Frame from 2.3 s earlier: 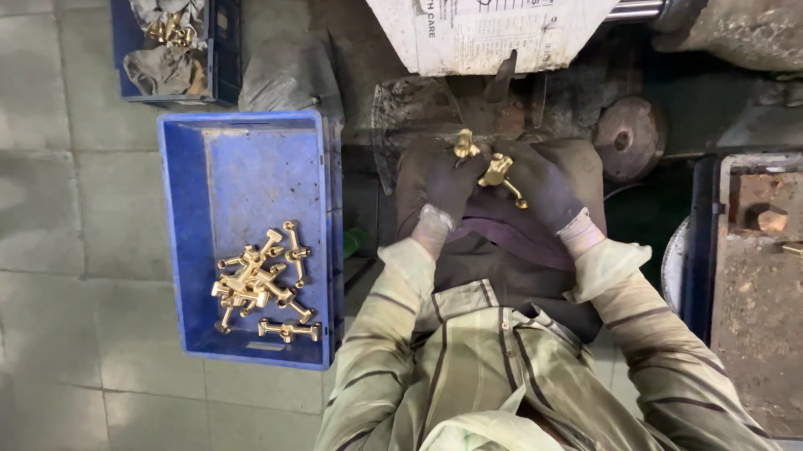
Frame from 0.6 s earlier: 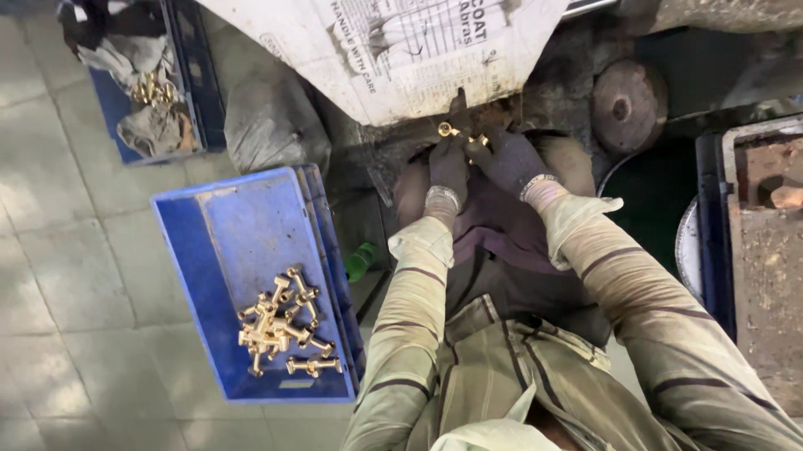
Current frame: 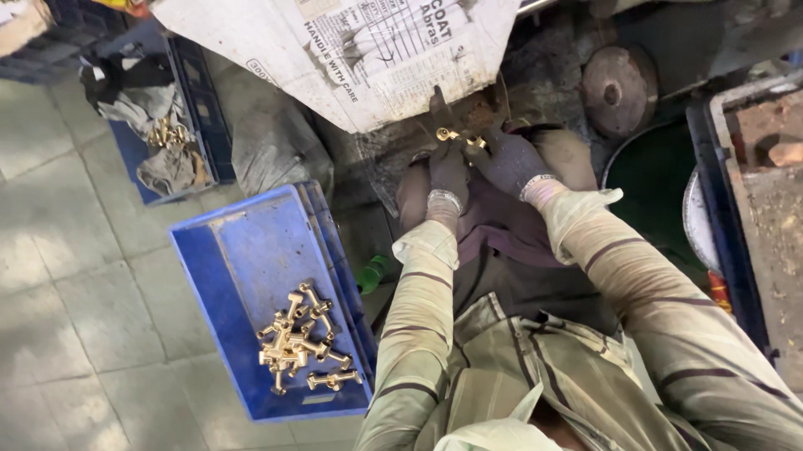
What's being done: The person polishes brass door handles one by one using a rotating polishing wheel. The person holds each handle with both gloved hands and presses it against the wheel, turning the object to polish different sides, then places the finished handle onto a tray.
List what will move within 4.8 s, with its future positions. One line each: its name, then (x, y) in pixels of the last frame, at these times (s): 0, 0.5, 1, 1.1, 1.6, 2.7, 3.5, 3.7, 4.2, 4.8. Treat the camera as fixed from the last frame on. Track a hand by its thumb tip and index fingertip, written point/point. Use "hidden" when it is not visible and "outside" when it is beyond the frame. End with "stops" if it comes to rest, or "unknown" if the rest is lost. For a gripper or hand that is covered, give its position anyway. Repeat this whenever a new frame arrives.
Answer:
brass cross-shaped door handle: (465, 140) (475, 144) (458, 153) (463, 154) (467, 147) (472, 138) (475, 221) (480, 268) (522, 298) (514, 254)
left hand: (460, 140)/(466, 139) (468, 147)/(468, 146) (458, 152)/(460, 155) (460, 150)/(461, 156) (467, 153)/(467, 151) (467, 140)/(466, 139) (482, 232)/(468, 214) (493, 265)/(482, 250) (524, 315)/(508, 300) (412, 243)/(378, 228)
right hand: (469, 147)/(483, 138) (484, 157)/(482, 139) (469, 159)/(464, 154) (470, 159)/(465, 157) (472, 163)/(472, 159) (475, 154)/(476, 152) (476, 211)/(465, 187) (473, 310)/(460, 241) (507, 290)/(489, 246) (502, 282)/(501, 251)

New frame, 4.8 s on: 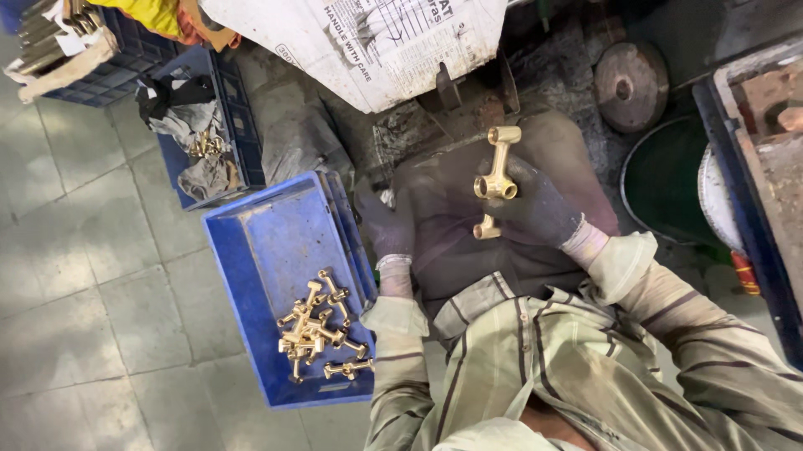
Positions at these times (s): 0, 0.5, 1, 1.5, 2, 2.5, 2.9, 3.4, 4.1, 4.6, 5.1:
brass cross-shaped door handle: (496, 183) (473, 152) (455, 141) (463, 141) (457, 140) (465, 130) (461, 142) (467, 140) (478, 139) (460, 136) (462, 137)
small grey worn pad: (386, 198) (395, 155) (434, 127) (442, 139) (436, 125) (437, 124) (439, 123) (444, 138) (438, 127) stops
left hand: (408, 193)/(377, 180) (409, 159)/(386, 140) (443, 125)/(434, 116) (454, 137)/(460, 133) (447, 123)/(438, 115) (448, 118)/(453, 117) (449, 122)/(445, 114) (456, 136)/(459, 132) (442, 141)/(440, 126) (447, 121)/(433, 110) (450, 126)/(455, 127)
right hand: (486, 211)/(484, 181) (471, 175)/(466, 146) (449, 165)/(439, 136) (452, 145)/(441, 137) (452, 159)/(437, 136) (462, 148)/(462, 145) (452, 156)/(442, 131) (455, 148)/(451, 141) (474, 163)/(466, 127) (461, 150)/(454, 131) (454, 149)/(450, 141)

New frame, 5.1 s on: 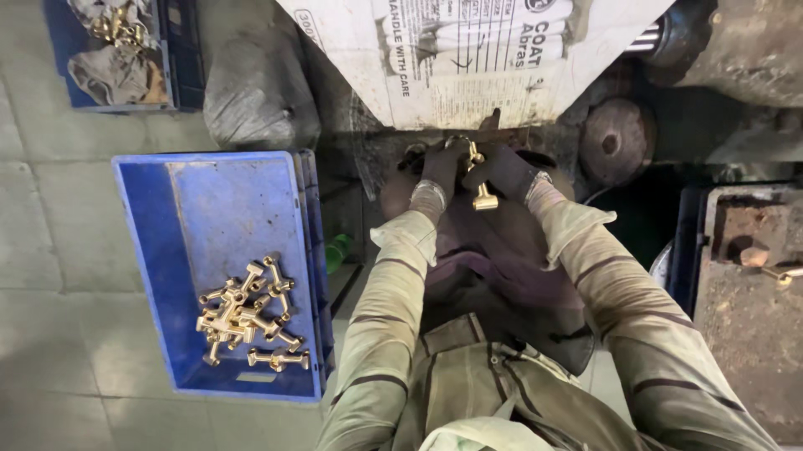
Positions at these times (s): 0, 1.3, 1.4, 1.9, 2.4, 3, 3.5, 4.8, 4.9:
brass cross-shaped door handle: (477, 165) (474, 158) (476, 167) (487, 172) (481, 165) (485, 180) (482, 174) (635, 442) (637, 434)
small grey worn pad: (450, 143) (454, 130) (453, 132) (461, 147) (449, 142) (455, 149) (446, 151) (586, 320) (587, 318)
left hand: (464, 144)/(469, 145) (470, 132)/(473, 133) (466, 133)/(472, 130) (475, 149)/(467, 135) (459, 158)/(466, 147) (468, 155)/(460, 130) (458, 163)/(461, 147) (577, 341)/(615, 320) (580, 335)/(611, 305)
right hand: (469, 183)/(465, 169) (470, 172)/(462, 158) (472, 182)/(467, 166) (475, 176)/(480, 149) (464, 173)/(460, 158) (459, 187)/(465, 157) (463, 186)/(464, 173) (555, 300)/(611, 302) (556, 300)/(610, 299)

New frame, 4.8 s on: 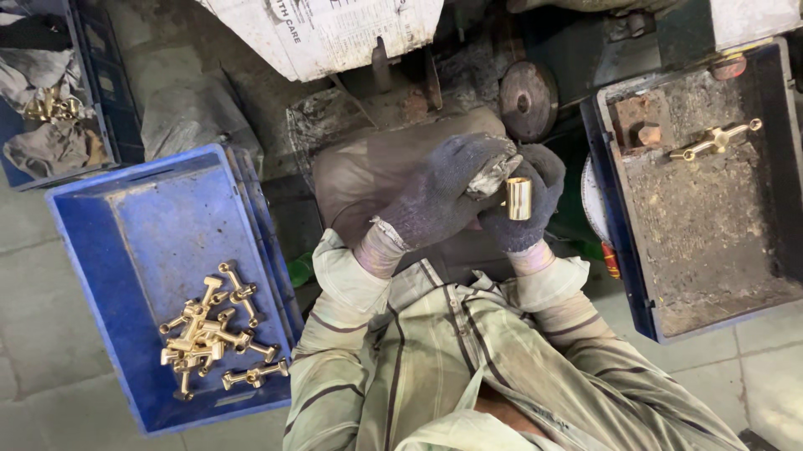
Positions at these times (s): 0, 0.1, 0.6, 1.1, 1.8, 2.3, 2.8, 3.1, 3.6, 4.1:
brass cross-shaped door handle: (516, 200) (519, 198) (540, 185) (709, 181) (702, 178) (699, 174) (738, 149) stops
small grey worn pad: (492, 175) (493, 175) (502, 173) (327, 176) (308, 191) (299, 195) hidden hidden hidden (295, 253)
left hand: (495, 201)/(510, 161) (496, 196)/(504, 152) (508, 192)/(513, 151) (347, 176)/(329, 153) (323, 200)/(298, 163) (319, 199)/(302, 180) (313, 207)/(304, 204) (285, 224)/(278, 218) (288, 247)/(283, 243) (316, 258)/(293, 252)
right hand: (478, 189)/(513, 161) (480, 191)/(513, 161) (484, 183)/(515, 158) (658, 193)/(686, 190) (669, 195)/(699, 187) (661, 197)/(685, 188) (604, 167)/(621, 154) (452, 151)/(454, 132) (425, 183)/(420, 165) (442, 196)/(438, 183)

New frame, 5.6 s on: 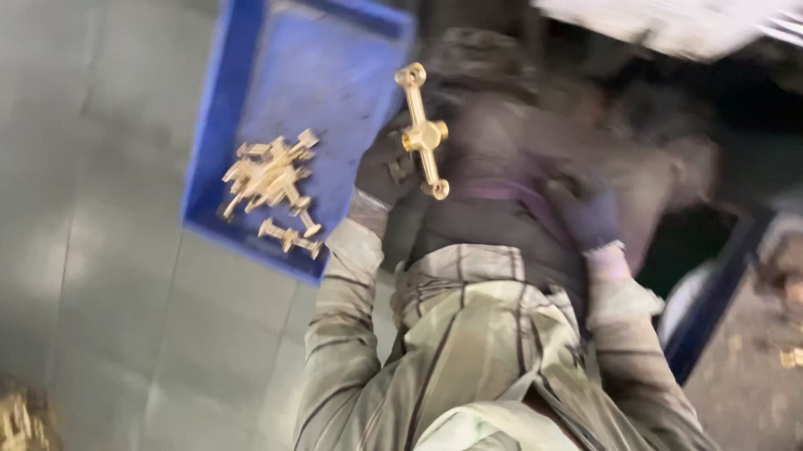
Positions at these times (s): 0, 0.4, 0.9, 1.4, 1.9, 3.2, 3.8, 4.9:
brass cross-shaped door handle: (424, 134) (562, 204) (547, 206) (559, 217) (574, 230) (539, 218) (573, 210) (594, 194)
left hand: (411, 148)/(418, 121) (538, 225)/(550, 208) (509, 188)/(522, 197) (528, 209)/(537, 207) (549, 239)/(558, 234) (518, 204)/(530, 215) (558, 215)/(569, 200) (566, 214)/(580, 185)
right hand: (551, 186)/(558, 171) (572, 225)/(591, 189) (567, 233)/(580, 202) (572, 237)/(586, 208) (575, 248)/(590, 223) (555, 241)/(569, 210) (558, 237)/(584, 197) (580, 209)/(595, 186)

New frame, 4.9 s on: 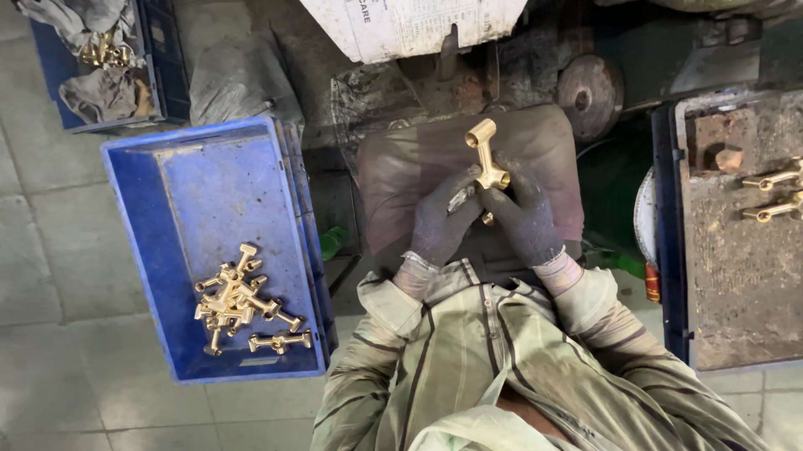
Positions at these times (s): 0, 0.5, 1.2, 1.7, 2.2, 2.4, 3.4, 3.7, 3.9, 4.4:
brass cross-shaped door handle: (489, 175) (466, 180) (453, 157) (461, 145) (458, 145) (463, 145) (457, 148) (455, 148) (455, 151) (482, 158)
small grey worn pad: (460, 197) (439, 190) hidden hidden hidden hidden hidden hidden hidden hidden
left hand: (478, 203)/(477, 171) (460, 202)/(462, 175) (442, 171)/(449, 163) (452, 154)/(443, 169) (450, 154)/(449, 166) (455, 153)/(455, 165) (440, 165)/(447, 164) (438, 160)/(447, 155) (444, 159)/(451, 155) (467, 171)/(467, 154)
right hand: (487, 193)/(491, 166) (475, 194)/(475, 157) (697, 166)/(737, 164) (698, 153)/(714, 155) (461, 128)/(467, 122) (450, 120)/(457, 121) (558, 95)/(558, 86) (714, 138)/(744, 134) (688, 154)/(730, 143) (502, 178)/(509, 145)

